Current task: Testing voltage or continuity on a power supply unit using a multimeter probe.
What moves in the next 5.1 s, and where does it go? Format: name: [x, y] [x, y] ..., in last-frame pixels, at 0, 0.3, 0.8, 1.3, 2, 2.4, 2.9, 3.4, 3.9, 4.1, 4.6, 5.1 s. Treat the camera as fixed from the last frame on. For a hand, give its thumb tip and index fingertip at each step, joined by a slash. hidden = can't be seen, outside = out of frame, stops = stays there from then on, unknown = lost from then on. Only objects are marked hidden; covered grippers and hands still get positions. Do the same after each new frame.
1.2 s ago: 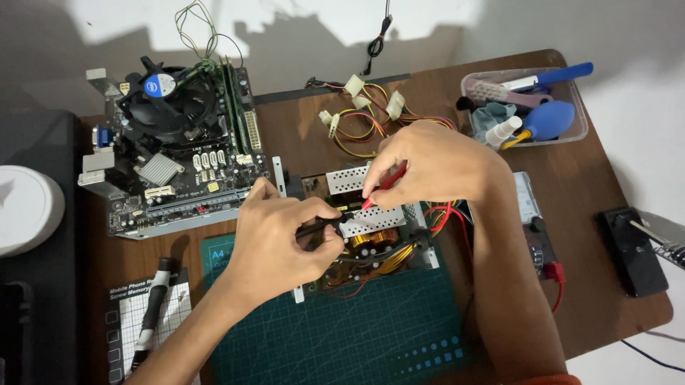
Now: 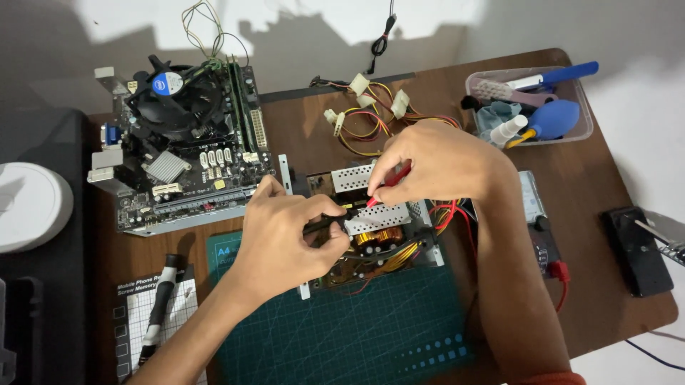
red multimeter probe: [391, 181] [391, 180] [380, 163] [380, 165] [381, 164] [379, 161] [378, 161] [379, 160] stops
left hand: [331, 222]/[339, 221] [331, 220]/[341, 218] [324, 213]/[334, 200] [325, 211]/[335, 201] [325, 211]/[334, 198] [325, 207]/[333, 195] [326, 207]/[334, 196] [326, 206]/[334, 193] [328, 205]/[340, 194] stops
right hand: [383, 193]/[374, 204] [383, 193]/[373, 202] [369, 166]/[355, 169] [372, 167]/[358, 171] [374, 161]/[364, 176] [370, 159]/[359, 167] [371, 159]/[360, 168] [372, 162]/[363, 173] [375, 173]/[369, 170] [372, 174]/[368, 169] [366, 178]/[363, 168] [363, 173]/[361, 168]

